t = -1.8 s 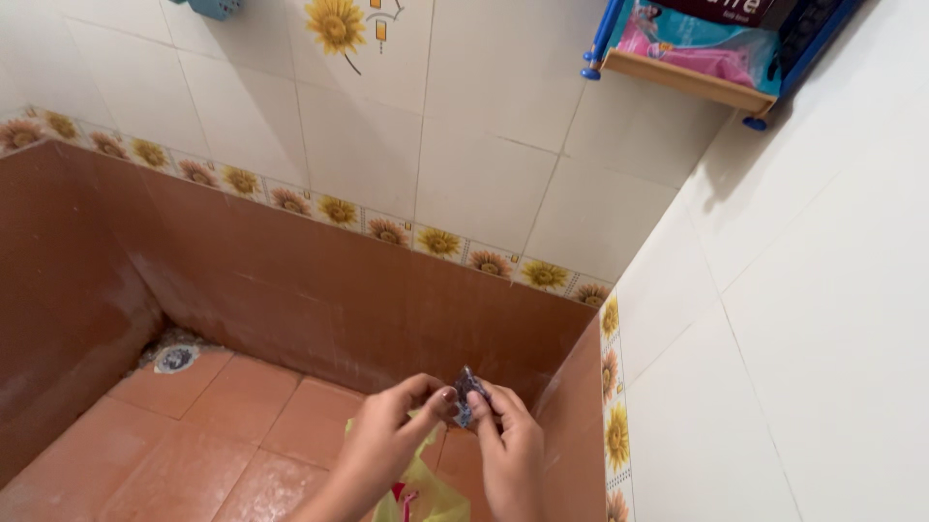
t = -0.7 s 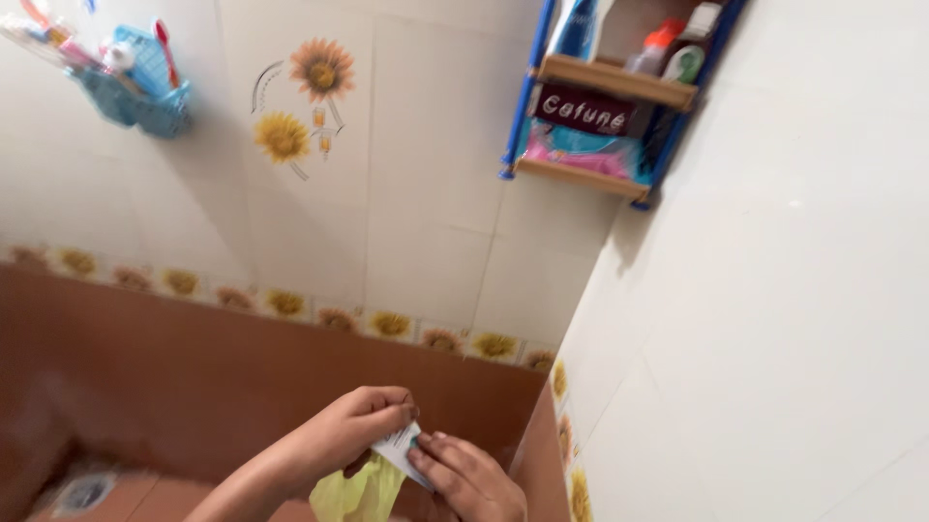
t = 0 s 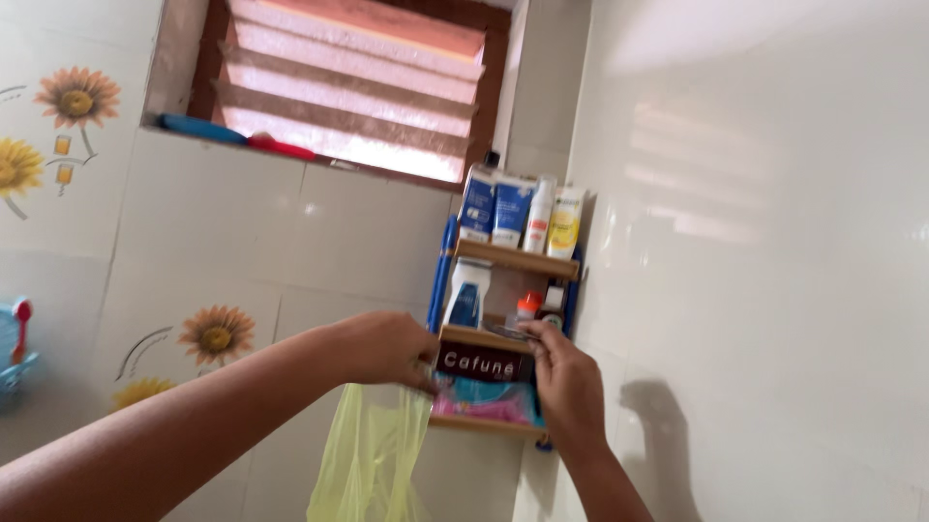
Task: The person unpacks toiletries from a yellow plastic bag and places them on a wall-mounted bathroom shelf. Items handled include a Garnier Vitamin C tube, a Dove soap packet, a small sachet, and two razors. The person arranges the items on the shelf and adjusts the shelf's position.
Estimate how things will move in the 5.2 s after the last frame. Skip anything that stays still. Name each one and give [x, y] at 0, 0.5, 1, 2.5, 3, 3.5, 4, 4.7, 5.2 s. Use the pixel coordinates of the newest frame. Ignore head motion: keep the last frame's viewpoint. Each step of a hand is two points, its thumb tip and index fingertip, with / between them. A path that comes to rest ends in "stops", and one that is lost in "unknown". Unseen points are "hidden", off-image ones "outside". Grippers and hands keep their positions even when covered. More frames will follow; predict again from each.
yellow plastic bag: [369, 464] [385, 359] [411, 337] [390, 430] outside outside outside outside outside
small white sachet: [509, 331] [520, 302] hidden hidden hidden hidden hidden hidden hidden
left hand: [429, 399]/[418, 372] [432, 331]/[415, 318] [438, 328]/[426, 329] [432, 344]/[439, 339] outside outside outside outside outside
right hand: [533, 342]/[524, 326] [536, 298]/[535, 293] [527, 318]/[528, 314] [501, 331]/[508, 319] outside outside outside outside outside

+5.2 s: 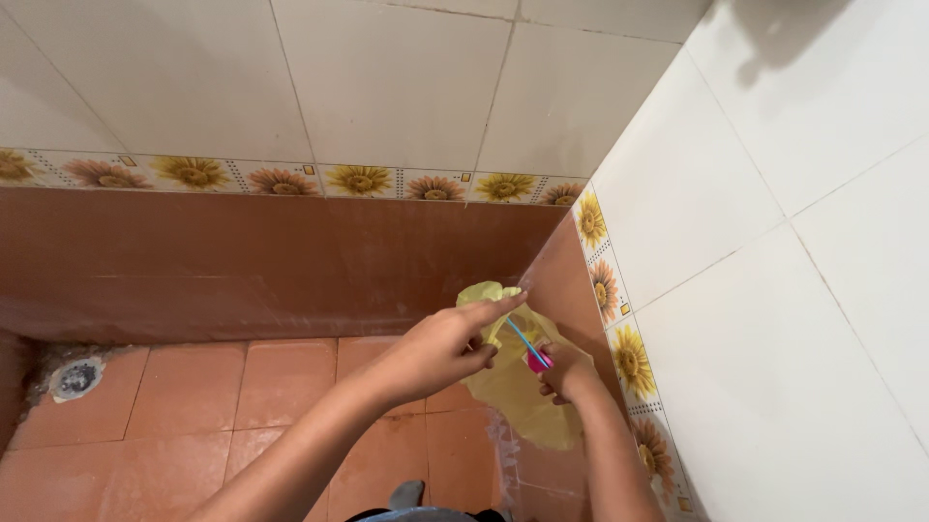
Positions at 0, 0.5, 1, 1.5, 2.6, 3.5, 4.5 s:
yellow plastic bag: [520, 370] [514, 367] [464, 398] [464, 398] [464, 398] hidden hidden
pink razor: [543, 358] [587, 357] [538, 338] [500, 327] [494, 357] outside outside
slim blue razor: [527, 342] [571, 342] [517, 324] [468, 315] [450, 333] outside outside
flat magenta comb: [537, 362] [576, 363] [532, 344] [489, 335] [456, 329] outside outside
left hand: [488, 356]/[527, 288] [484, 381]/[497, 319] [520, 345]/[520, 334] [483, 326]/[499, 310] [460, 326]/[464, 308] [581, 7]/outside outside
right hand: [543, 375]/[531, 358] [580, 376]/[587, 347] [539, 371]/[543, 328] [508, 359]/[510, 322] [476, 375]/[492, 351] outside outside

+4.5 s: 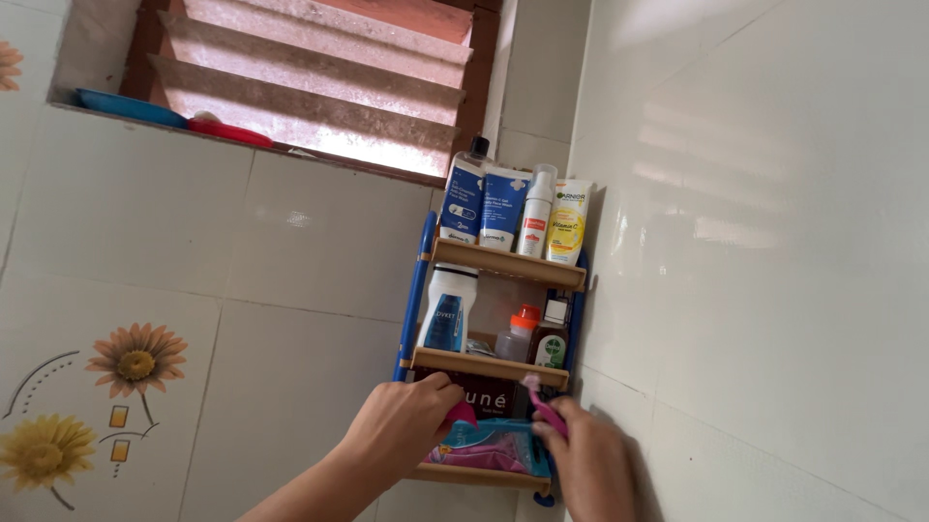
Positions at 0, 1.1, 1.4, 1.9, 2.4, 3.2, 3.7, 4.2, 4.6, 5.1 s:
pink razor: [546, 407] [623, 377] [641, 369] [602, 381] [514, 439] hidden hidden hidden hidden hidden
slim blue razor: [539, 418] [554, 399] [560, 379] [543, 422] [452, 465] hidden hidden hidden hidden hidden
flat magenta comb: [459, 415] [478, 418] [484, 419] [388, 389] [429, 402] [460, 393] [477, 394] [475, 398] [482, 407] [486, 429]
teal and pink packet: [491, 447] [477, 446] [478, 431] [446, 405] [453, 429] [458, 426] [471, 427] [461, 433] [472, 437] [457, 447]
left hand: [449, 426]/[449, 405] [489, 456]/[467, 414] [481, 435]/[481, 415] [409, 420]/[413, 388] [439, 435]/[440, 407] [469, 413]/[458, 401] [492, 414]/[484, 397] [480, 420]/[471, 404] [485, 424]/[476, 407] [479, 441]/[477, 417]
right hand: [535, 426]/[545, 421] [607, 402]/[620, 378] [629, 394]/[634, 361] [588, 413]/[583, 392] [506, 456]/[501, 440] [507, 466]/[509, 449] [481, 462]/[488, 442] [481, 463]/[489, 449] [526, 465]/[533, 411] [506, 468]/[511, 423]

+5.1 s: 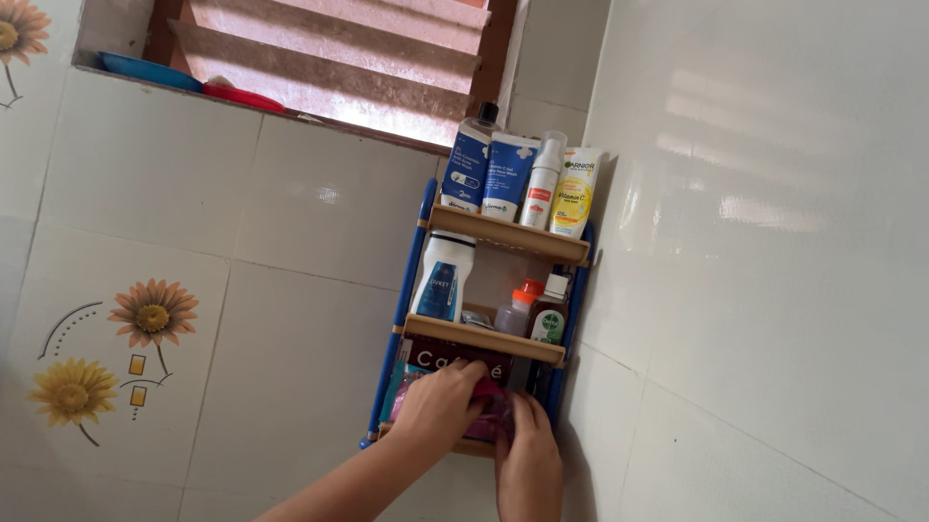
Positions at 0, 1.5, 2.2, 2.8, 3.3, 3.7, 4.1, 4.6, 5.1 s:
flat magenta comb: [488, 393] [431, 406] [432, 405] [430, 409] [457, 438] [460, 428] [478, 379] [473, 358] [480, 354]
teal and pink packet: [457, 407] [468, 410] [472, 422] [472, 421] [456, 415] [468, 405] stops
left hand: [480, 404]/[479, 381] [434, 424]/[428, 394] [438, 428]/[433, 395] [442, 422]/[429, 401] [453, 451]/[441, 437] [465, 446]/[451, 416] [439, 384]/[435, 363] [463, 408]/[449, 382] [462, 405]/[442, 389]
right hand: [505, 432]/[513, 389] [493, 431]/[501, 408] [499, 439]/[500, 425] [491, 436]/[501, 419] [492, 405]/[482, 405] [470, 443]/[474, 428] [509, 408]/[515, 393] [500, 384]/[505, 368] [520, 381]/[530, 358]

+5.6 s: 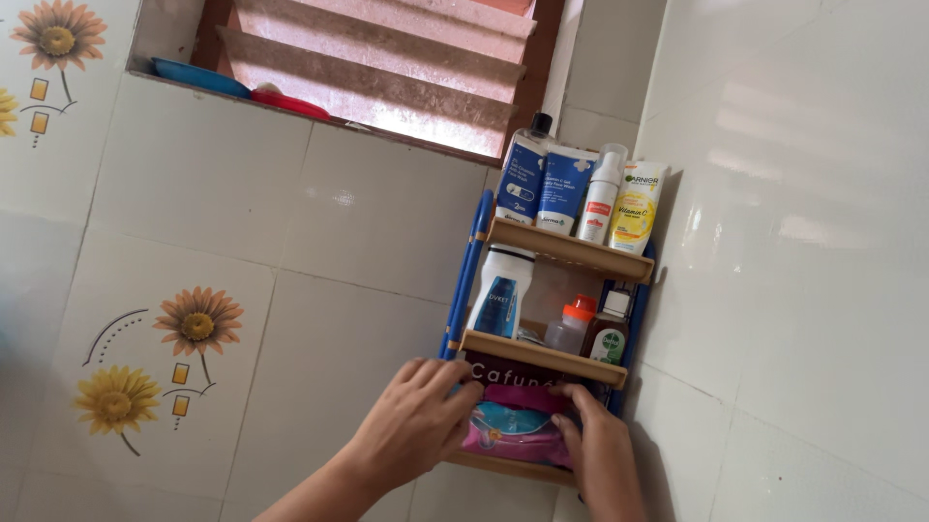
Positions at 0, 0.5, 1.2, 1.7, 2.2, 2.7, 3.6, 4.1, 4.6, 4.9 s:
flat magenta comb: [523, 397] [508, 403] [524, 419] hidden hidden hidden [512, 424] [512, 424] hidden hidden
teal and pink packet: [512, 432] [512, 432] [527, 451] [526, 445] [522, 442] [526, 441] [515, 455] [497, 442] [510, 446] [502, 445]
left hand: [471, 417]/[474, 392] [478, 471]/[491, 447] [499, 459]/[504, 435] [498, 455]/[522, 407] [494, 459]/[516, 410] [488, 438]/[512, 397] [495, 454]/[501, 415] [460, 420]/[437, 398] [489, 449]/[505, 398] [483, 444]/[483, 393]
right hand: [556, 414]/[559, 390] [552, 416]/[541, 408] [554, 436]/[549, 401] [554, 459]/[561, 420] [555, 459]/[559, 418] [549, 466]/[553, 405] [536, 460]/[544, 427] [532, 433]/[539, 425] [529, 430]/[533, 406] [517, 433]/[535, 391]

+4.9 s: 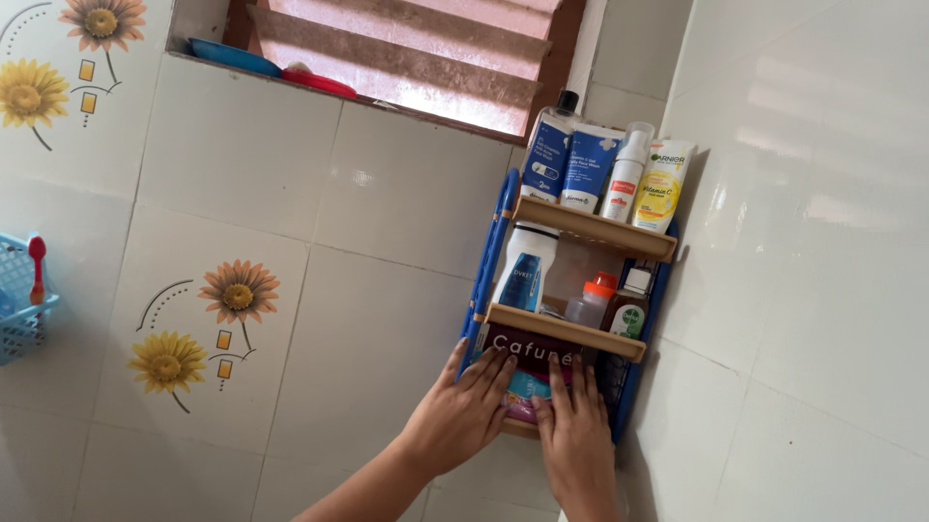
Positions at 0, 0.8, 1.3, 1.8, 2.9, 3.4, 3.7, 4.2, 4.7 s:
left hand: [505, 404]/[506, 358] [525, 416]/[538, 366] [470, 390]/[458, 336] [469, 403]/[458, 371] [503, 377]/[503, 320] [485, 234]/[479, 198] [496, 263]/[493, 210] [480, 276]/[489, 229] [487, 276]/[490, 222]
right hand: [538, 396]/[557, 358] [540, 412]/[562, 364] [575, 403]/[583, 380] [576, 407]/[589, 385] [655, 357]/[661, 325] [545, 251]/[565, 256] [528, 254]/[563, 249] [561, 257]/[597, 266] [562, 264]/[578, 276]

